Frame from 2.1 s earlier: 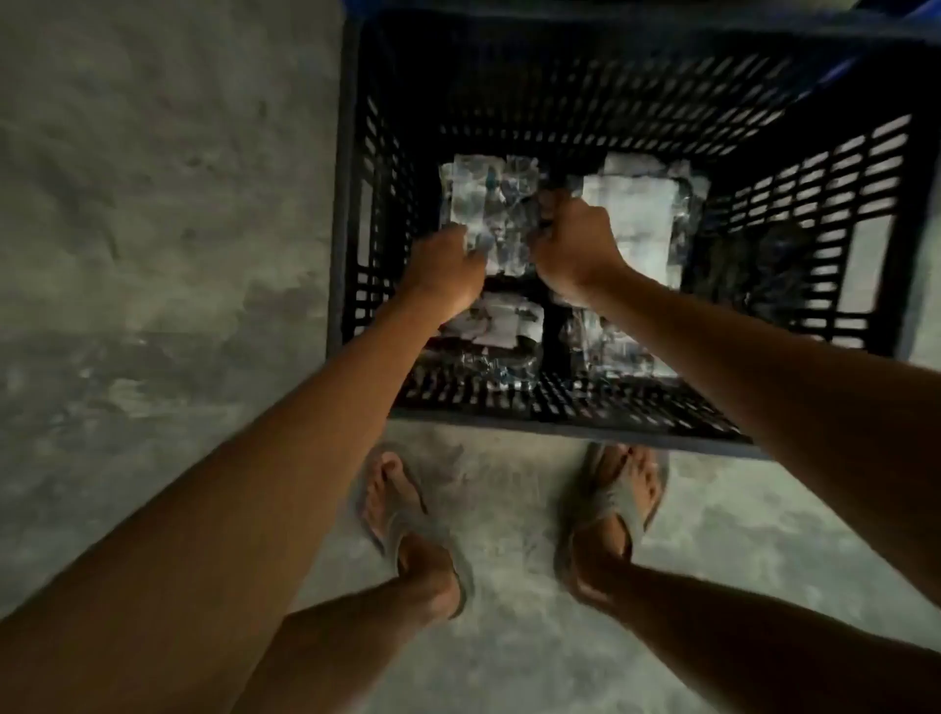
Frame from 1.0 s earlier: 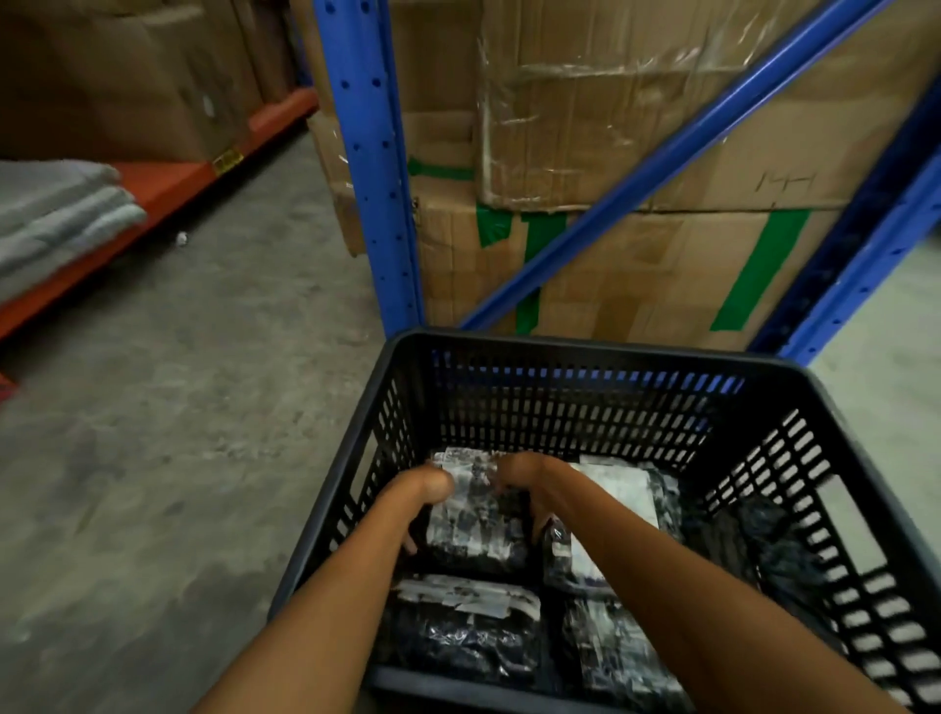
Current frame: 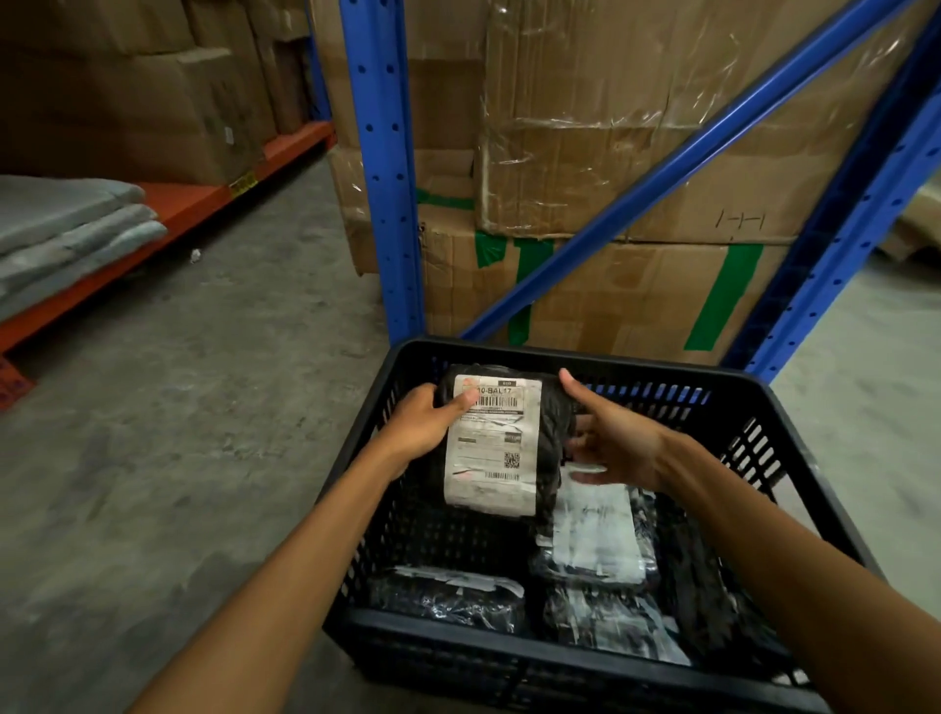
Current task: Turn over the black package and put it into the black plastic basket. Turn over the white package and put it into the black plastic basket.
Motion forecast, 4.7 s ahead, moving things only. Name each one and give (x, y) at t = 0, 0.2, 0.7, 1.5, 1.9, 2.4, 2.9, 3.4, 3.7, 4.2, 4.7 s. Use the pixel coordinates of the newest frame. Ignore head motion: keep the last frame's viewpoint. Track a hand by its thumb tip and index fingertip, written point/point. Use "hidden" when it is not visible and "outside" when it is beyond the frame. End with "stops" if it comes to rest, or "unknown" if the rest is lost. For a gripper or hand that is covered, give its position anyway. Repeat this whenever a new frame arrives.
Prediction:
black wrapped package with shipping label: (497, 442) (479, 463) (461, 485) (457, 519) (457, 519) (457, 519) (457, 519) (457, 519) (457, 519) (457, 519) hidden
wrapped package with white paper and label: (595, 527) (595, 527) (595, 527) (595, 527) (583, 518) (580, 482) (524, 487) (467, 485) stops
black wrapped package with large white label: (448, 599) (448, 599) (448, 599) (448, 599) (448, 599) (448, 599) (448, 599) (448, 599) (448, 599) (453, 599) (475, 559)
left hand: (482, 390)/(468, 403) (462, 408)/(444, 419) (453, 469)/(448, 462) (523, 506)/(538, 443) (523, 576)/(562, 484) (540, 486)/(546, 456) (483, 443)/(483, 450) (431, 463)/(427, 464) (429, 472)/(428, 470) (377, 588)/(419, 573) (389, 565)/(422, 532)
right hand: (555, 375)/(543, 440) (514, 418)/(520, 451) (492, 492)/(503, 478) (634, 510)/(601, 456) (637, 571)/(614, 505) (631, 494)/(619, 456) (578, 413)/(563, 446) (492, 476)/(498, 475) (500, 490)/(498, 486) (508, 606)/(471, 565) (534, 573)/(511, 546)

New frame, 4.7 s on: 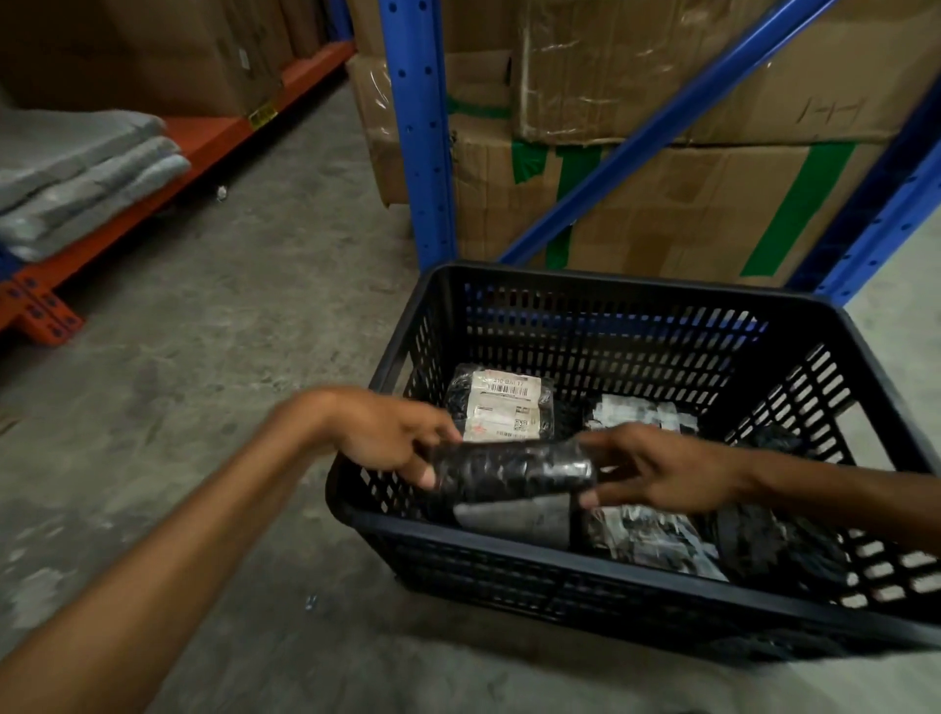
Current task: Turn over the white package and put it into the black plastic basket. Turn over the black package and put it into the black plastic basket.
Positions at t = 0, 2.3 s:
black wrapped package with large white label: (512, 483) (497, 391)
black package with white taped patches: (641, 418) (641, 442)
left hand: (427, 483)/(459, 455) (610, 473)/(599, 453)
right hand: (575, 495)/(550, 469) (662, 423)/(669, 418)

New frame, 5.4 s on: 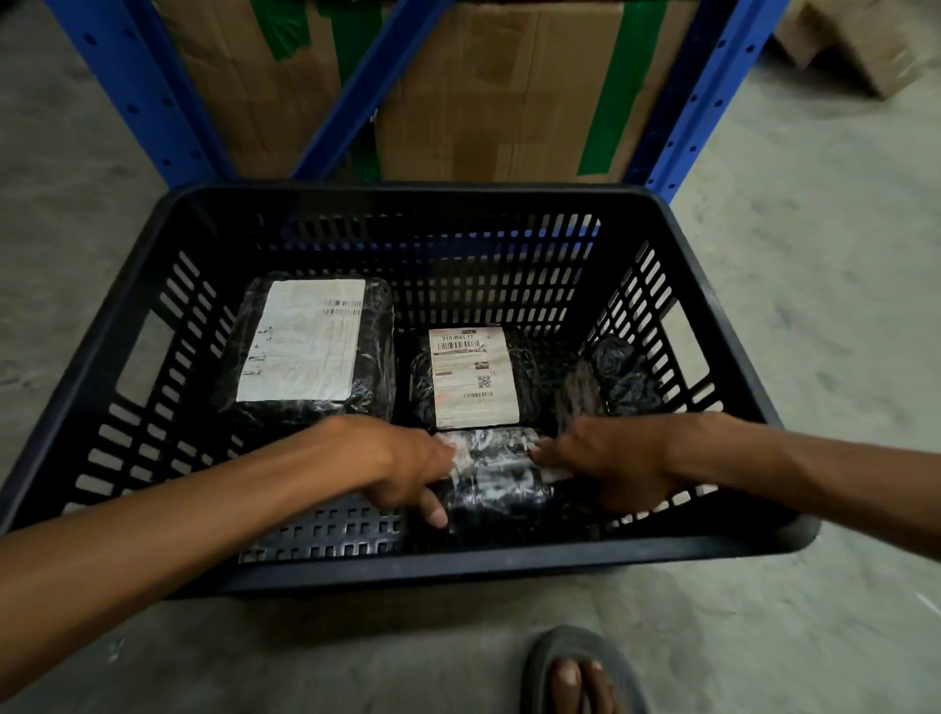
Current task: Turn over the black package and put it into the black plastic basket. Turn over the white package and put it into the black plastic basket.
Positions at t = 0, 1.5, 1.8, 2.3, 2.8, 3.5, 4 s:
black package with crinkled white patches: (494, 476) (486, 350) (473, 358) stops
large black plastic-wrapped package: (606, 390) (606, 390) (606, 390) (606, 390) (595, 419) (523, 325) (476, 322)
left hand: (451, 510)/(452, 449) (447, 345)/(422, 325) (435, 357)/(425, 324) (545, 471)/(521, 464) (595, 508)/(580, 490) (441, 259)/(464, 295) (431, 317)/(417, 294)
right hand: (584, 490)/(555, 468) (505, 349)/(513, 333) (484, 358)/(505, 345) (610, 390)/(545, 359) (614, 443)/(581, 443) (572, 226)/(542, 265) (487, 292)/(489, 299)

